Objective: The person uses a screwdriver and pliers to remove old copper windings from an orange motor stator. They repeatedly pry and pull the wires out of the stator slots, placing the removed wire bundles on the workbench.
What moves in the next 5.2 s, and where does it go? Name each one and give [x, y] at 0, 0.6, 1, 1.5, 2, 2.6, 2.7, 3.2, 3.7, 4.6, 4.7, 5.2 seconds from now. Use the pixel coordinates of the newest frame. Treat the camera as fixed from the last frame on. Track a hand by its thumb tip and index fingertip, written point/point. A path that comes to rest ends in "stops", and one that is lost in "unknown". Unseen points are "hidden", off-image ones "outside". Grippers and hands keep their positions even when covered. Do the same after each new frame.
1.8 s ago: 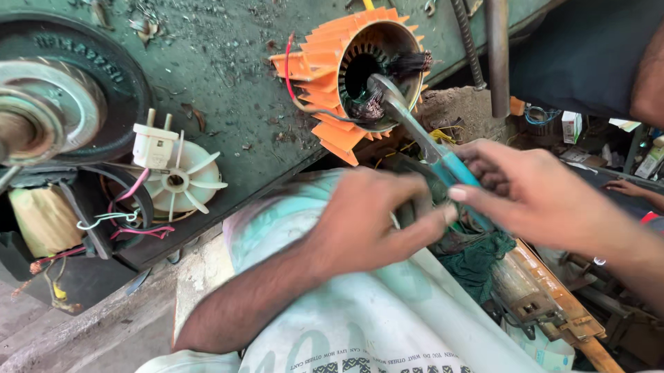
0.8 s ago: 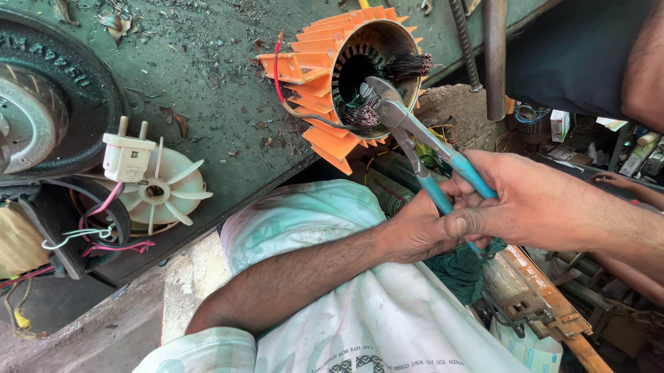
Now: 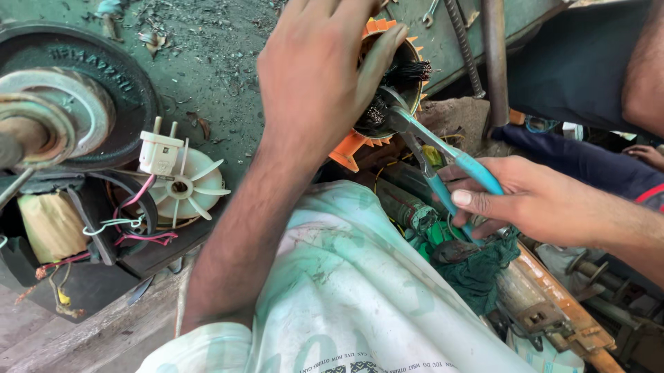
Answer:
orange finned motor stator: [376, 88] [371, 103] [369, 96] [370, 90] [368, 88] [365, 76] [367, 71] [367, 71] [361, 61] [368, 66] [368, 67] [372, 62]
teal-handled cutting pliers: [433, 157] [422, 163] [426, 155] [432, 164] [423, 154] [463, 34] [471, 31] [587, 74] stops
left hand: [396, 37]/[368, 10] [386, 32]/[368, 30] [382, 27]/[364, 24] [384, 22]/[362, 20] [382, 21]/[361, 15] [373, 1]/outside [373, 42]/outside [354, 92]/outside [344, 90]/outside [355, 91]/[366, 7] [355, 91]/[366, 7] [357, 77]/outside
right hand: [459, 195]/[441, 184] [426, 211]/[424, 191] [434, 196]/[453, 187] [448, 219]/[420, 191] [419, 172]/[406, 173] [434, 62]/[440, 31] [432, 40]/[441, 2] [401, 83]/[413, 10] [359, 89]/outside [380, 67]/[421, 8] [382, 65]/[422, 11] [371, 65]/outside

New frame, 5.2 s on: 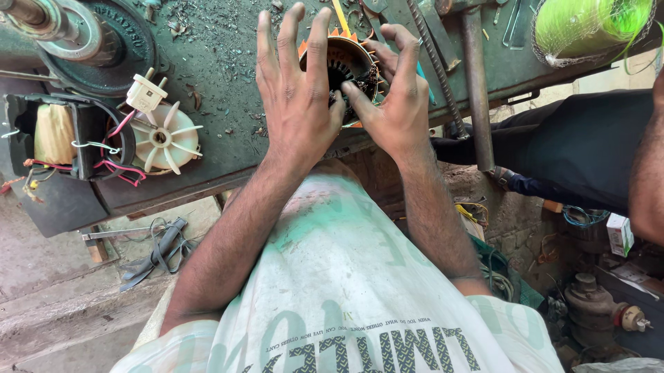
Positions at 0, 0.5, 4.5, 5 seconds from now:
orange finned motor stator: [340, 77] [338, 81] [351, 93] [347, 97]
yellow screwdriver with green handle: [343, 23] [343, 23] [466, 128] [456, 129]
left hand: [336, 94]/[321, 14] [319, 96]/[313, 26] [381, 35]/[356, 22] [379, 50]/[354, 32]
right hand: [345, 83]/[387, 28] [352, 76]/[381, 29] [502, 142]/[500, 113] [478, 150]/[483, 130]

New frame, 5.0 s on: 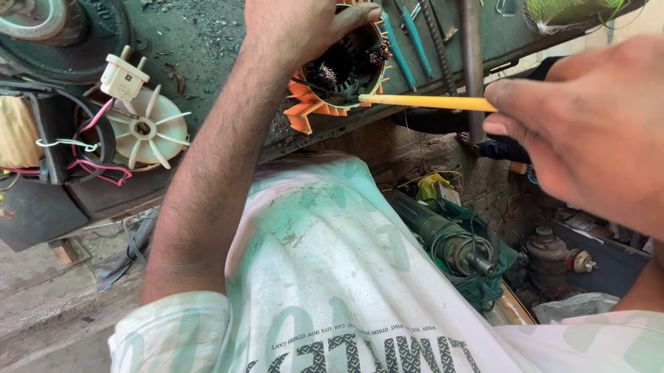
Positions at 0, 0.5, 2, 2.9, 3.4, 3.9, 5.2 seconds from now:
orange finned motor stator: [338, 70] [340, 72] hidden hidden [333, 62] [330, 55] [330, 55]
teal-handled cutting pliers: [400, 31] [400, 31] [400, 31] [400, 31] [400, 31] [400, 31] [479, 90]
yellow screwdriver with green handle: [477, 104] [468, 131] [433, 179] [528, 114] [605, 62] [343, 40] outside
right hand: [495, 124]/[497, 103] [491, 163]/[497, 128] [451, 224]/[461, 216] unknown

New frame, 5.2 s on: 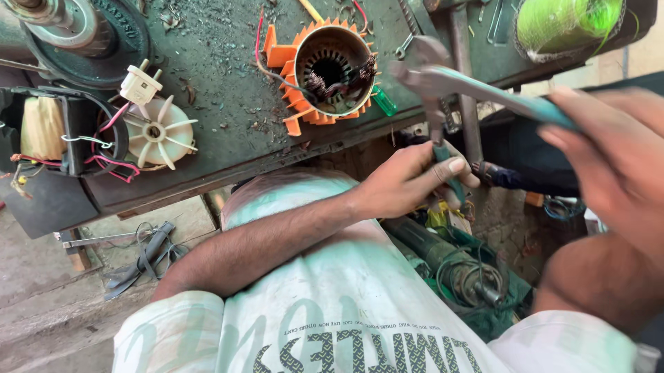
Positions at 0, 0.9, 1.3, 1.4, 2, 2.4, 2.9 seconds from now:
orange finned motor stator: [326, 75] [326, 75] [326, 75] [326, 75] [334, 95] [345, 111] [358, 151]
teal-handled cutting pliers: [462, 109] [373, 102] [370, 96] [369, 97] [389, 141] [403, 184] [398, 243]
left hand: [454, 165]/[459, 174] [410, 149]/[428, 170] [409, 128]/[442, 151] [411, 133]/[443, 155] [412, 192]/[412, 214] [401, 213]/[399, 228] [301, 166]/[302, 158]

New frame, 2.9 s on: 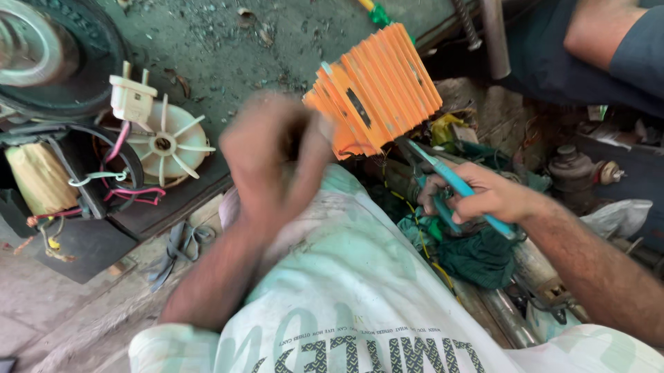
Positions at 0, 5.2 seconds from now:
teal-handled cutting pliers: [441, 181] [329, 111]
right hand: [459, 220]/[428, 206] [326, 138]/[312, 112]

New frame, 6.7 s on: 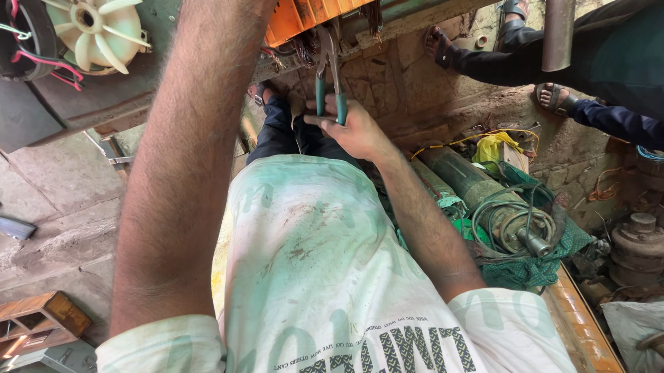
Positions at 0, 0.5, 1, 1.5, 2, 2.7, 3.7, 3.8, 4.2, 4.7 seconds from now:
teal-handled cutting pliers: [330, 78] [328, 86] [331, 61] [414, 86] outside outside outside outside outside outside
right hand: [316, 115]/[304, 93] [303, 78]/[307, 92] [310, 81]/[308, 68] [391, 116]/[415, 55] outside outside outside outside outside [370, 9]/outside

